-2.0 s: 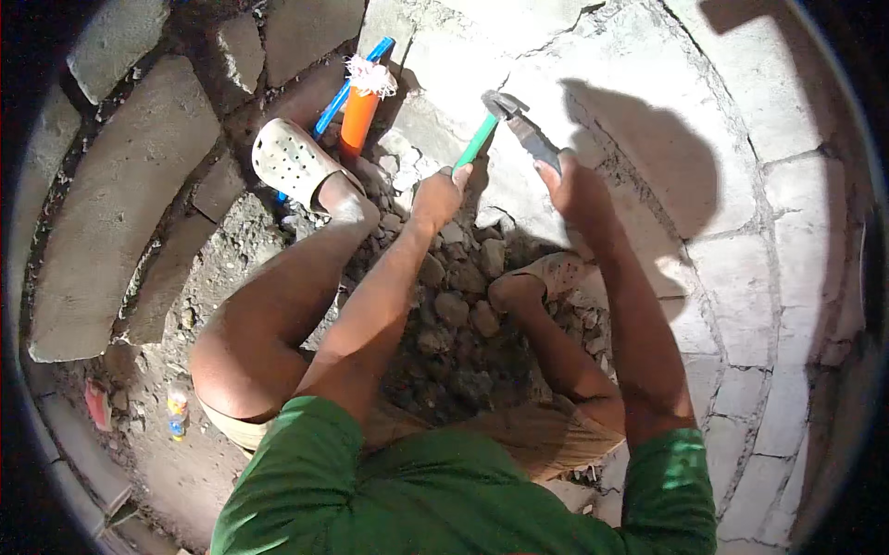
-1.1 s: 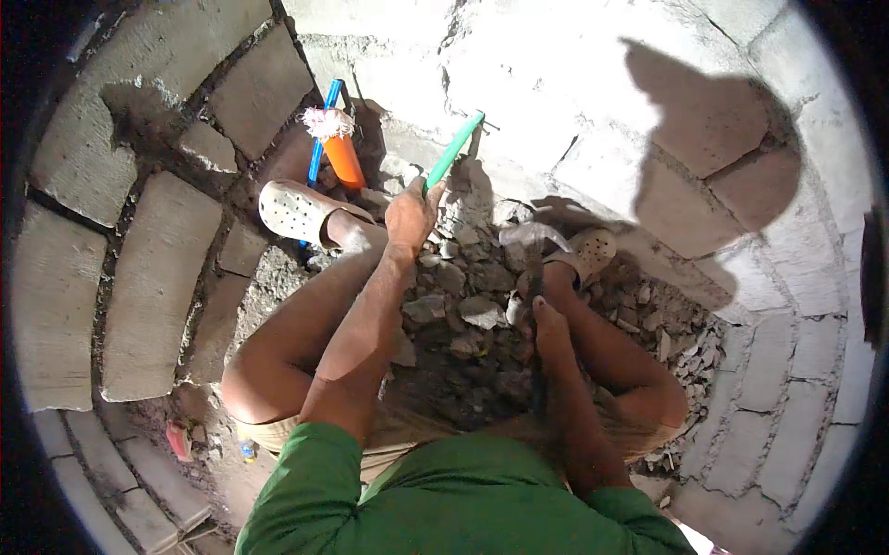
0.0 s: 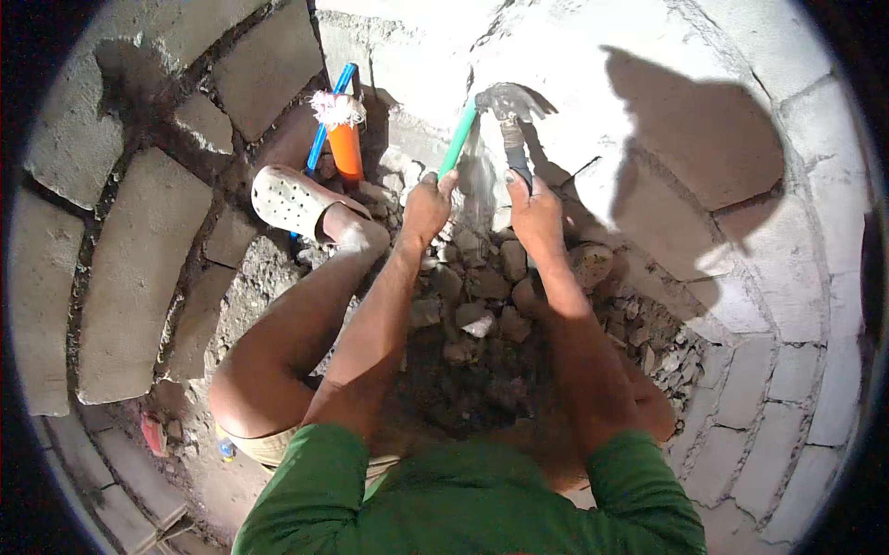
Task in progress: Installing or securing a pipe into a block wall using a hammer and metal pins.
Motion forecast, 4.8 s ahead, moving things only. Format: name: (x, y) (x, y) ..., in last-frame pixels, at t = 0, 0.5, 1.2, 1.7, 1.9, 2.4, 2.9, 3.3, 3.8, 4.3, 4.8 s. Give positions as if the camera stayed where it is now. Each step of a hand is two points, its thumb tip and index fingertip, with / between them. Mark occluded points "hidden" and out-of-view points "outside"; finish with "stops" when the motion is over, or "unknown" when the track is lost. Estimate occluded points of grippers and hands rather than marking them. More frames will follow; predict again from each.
short green plastic pipe: (453, 153) (480, 193) (451, 145) (461, 147) (464, 149) (438, 170) (444, 155) (459, 160) (461, 155) (453, 207) (506, 298)
claw hammer: (518, 160) (532, 223) (535, 284) (539, 162) (530, 143) (527, 169) (561, 217) (581, 197) (529, 188) (511, 302) (500, 370)
long steel nail: hidden hidden hidden hidden hidden hidden hidden (489, 115) (484, 110) (509, 166) (543, 258)
left hand: (457, 168)/(443, 185) (474, 201)/(484, 224) (443, 167)/(448, 189) (456, 169)/(449, 185) (459, 168)/(448, 184) (439, 187)/(439, 217) (445, 176)/(440, 195) (460, 178)/(443, 190) (457, 183)/(453, 194) (457, 221)/(442, 218) (534, 279)/(526, 282)
right hand: (514, 176)/(521, 183) (523, 236)/(526, 237) (521, 318)/(529, 298) (538, 174)/(551, 180) (524, 165)/(541, 167) (530, 186)/(539, 194) (567, 234)/(553, 252) (590, 209)/(566, 223) (527, 206)/(530, 209) (500, 318)/(504, 308) (562, 264)/(556, 265)

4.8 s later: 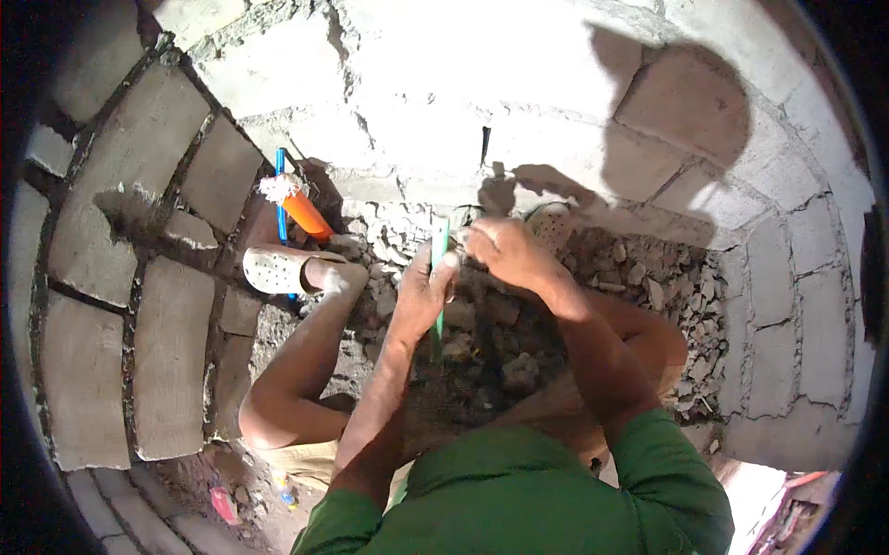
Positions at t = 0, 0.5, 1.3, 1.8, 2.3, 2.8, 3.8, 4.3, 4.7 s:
short green plastic pipe: (439, 280) (388, 302) (386, 320) (402, 268) (432, 223) (400, 106) outside stops
long steel nail: (456, 236) (458, 246) (466, 242) (473, 211) (472, 169) (485, 103) outside outside outside
left hand: (453, 255)/(454, 262) (348, 242)/(361, 235) (342, 267)/(342, 268) (353, 277)/(356, 275) (369, 267)/(378, 269) (412, 117)/(400, 98) outside outside outside
right hand: (470, 233)/(474, 237) (483, 271)/(474, 272) (476, 246)/(471, 241) (477, 235)/(472, 229) (472, 177)/(460, 177) (506, 120)/(498, 106) outside outside (513, 289)/(518, 264)

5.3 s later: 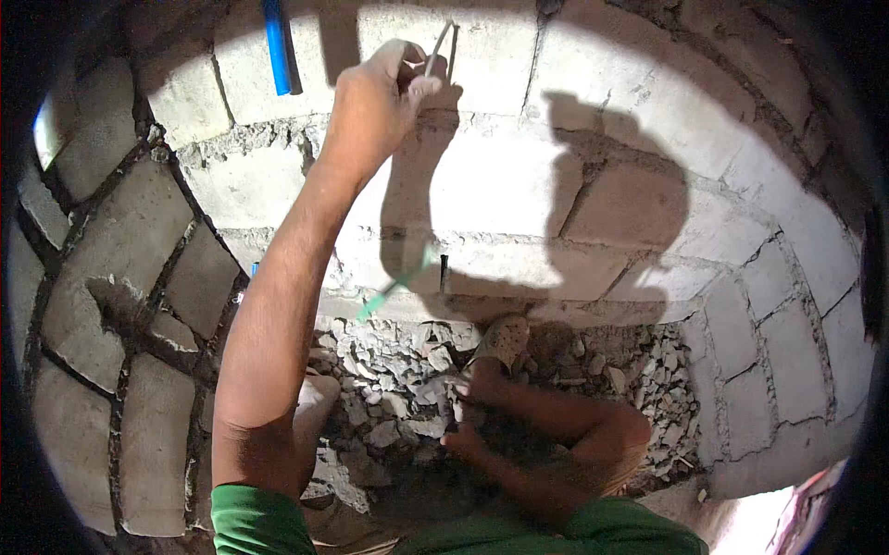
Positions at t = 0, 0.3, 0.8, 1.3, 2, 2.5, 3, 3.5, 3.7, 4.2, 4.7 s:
short green plastic pipe: (397, 284) (415, 362) stops
claw hammer: (458, 427) (501, 353) (571, 172) (548, 135) (591, 113) (581, 143) (571, 153) (615, 216) (595, 187) (594, 199) (609, 183)
long steel nail: (438, 47) (470, 40) (483, 35) (460, 48) (474, 38) (468, 36) (464, 54) (459, 76) (506, 141) (513, 194) (474, 39)
left hand: (458, 81)/(439, 70) (455, 52)/(445, 51) (457, 54)/(449, 48) (457, 54)/(447, 56) (458, 55)/(449, 55) (451, 54)/(444, 55) (452, 50)/(449, 53) (471, 103)/(480, 105) (507, 172)/(516, 170) (483, 169)/(482, 173) (440, 56)/(432, 53)
right hand: (446, 446)/(458, 435) (494, 388)/(506, 370) (554, 200)/(569, 187) (539, 155)/(548, 141) (577, 133)/(582, 128) (571, 158)/(579, 157) (553, 141)/(567, 138) (596, 229)/(586, 240) (556, 191)/(543, 187) (546, 217)/(550, 214) (581, 200)/(580, 202)

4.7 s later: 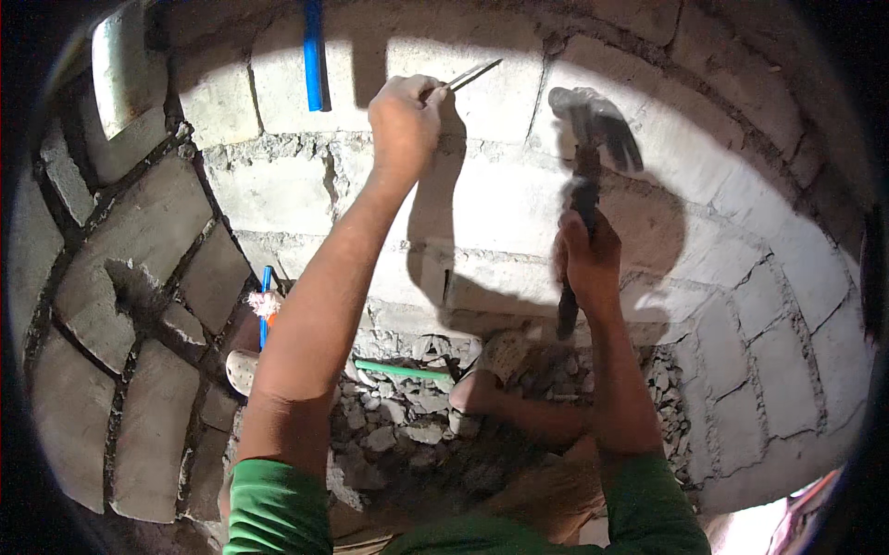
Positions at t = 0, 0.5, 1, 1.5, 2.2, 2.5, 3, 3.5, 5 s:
claw hammer: (582, 205) (578, 184) (546, 130) (510, 370) (505, 393) (550, 368) (570, 272) (546, 246) (439, 498)
long steel nail: (471, 75) (476, 62) (467, 66) (395, 212) (418, 217) (494, 148) (498, 137) (495, 137) (342, 327)
left hand: (440, 90)/(433, 86) (456, 80)/(448, 78) (458, 75)/(449, 71) (399, 239)/(405, 237) (399, 230)/(396, 228) (485, 168)/(477, 168) (495, 164)/(488, 166) (491, 165)/(490, 171) (346, 349)/(349, 340)
right hand: (560, 220)/(559, 223) (554, 193)/(561, 190) (537, 144)/(560, 135) (510, 393)/(521, 392) (504, 401)/(504, 419) (551, 378)/(539, 388) (565, 287)/(577, 284) (544, 252)/(558, 233) (442, 492)/(456, 488)

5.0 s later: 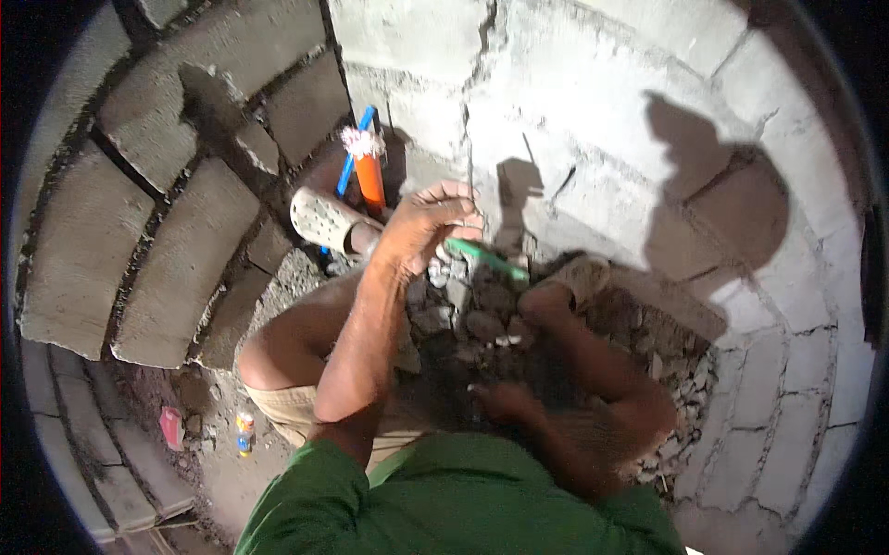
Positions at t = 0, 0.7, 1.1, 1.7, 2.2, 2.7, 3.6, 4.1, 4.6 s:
short green plastic pipe: (482, 257) (494, 254) (534, 212) outside outside outside (662, 13) (664, 8) (675, 12)
long steel nail: (471, 178) (581, 319) (635, 275) (791, 74) (778, 29) outside (763, 31) (740, 24) outside
left hand: (467, 203)/(472, 194) (521, 278)/(525, 270) (551, 187)/(558, 189) (679, 1)/outside outside outside (719, 16)/outside (719, 17)/(726, 2) (719, 5)/outside
right hand: (479, 394)/(492, 394) (582, 327)/(586, 319) (644, 266)/(634, 253) (804, 79)/(795, 71) unknown

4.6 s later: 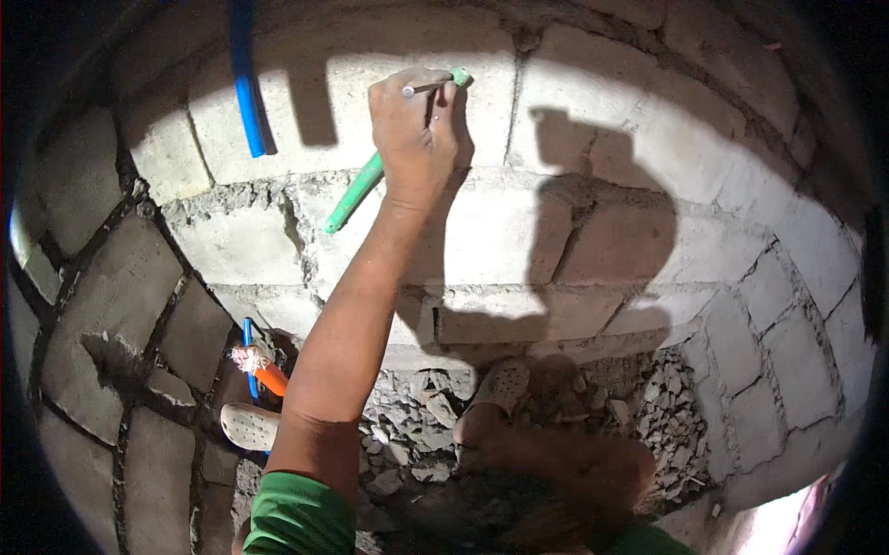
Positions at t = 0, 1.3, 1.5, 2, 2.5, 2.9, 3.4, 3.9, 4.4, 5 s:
claw hammer: hidden (595, 245) (600, 246) (614, 226) (625, 263) (622, 264) (617, 257) (638, 291) (603, 237) (580, 273)
long steel nail: (429, 87) (462, 94) (475, 87) (442, 83) (478, 102) (480, 110) (486, 106) (485, 103) (476, 107) (476, 114)
left hand: (445, 87)/(442, 78) (454, 99)/(452, 79) (459, 95)/(455, 79) (455, 96)/(446, 94) (466, 107)/(461, 89) (465, 111)/(460, 96) (466, 107)/(456, 102) (465, 108)/(461, 89) (460, 111)/(459, 91) (446, 112)/(436, 85)
right hand: (455, 436)/(460, 427) (583, 285)/(582, 274) (570, 283)/(585, 255) (600, 274)/(595, 268) (602, 311)/(602, 296) (597, 308)/(598, 289) (579, 300)/(586, 282) (563, 289)/(577, 267) (560, 286)/(565, 269) (566, 317)/(574, 313)

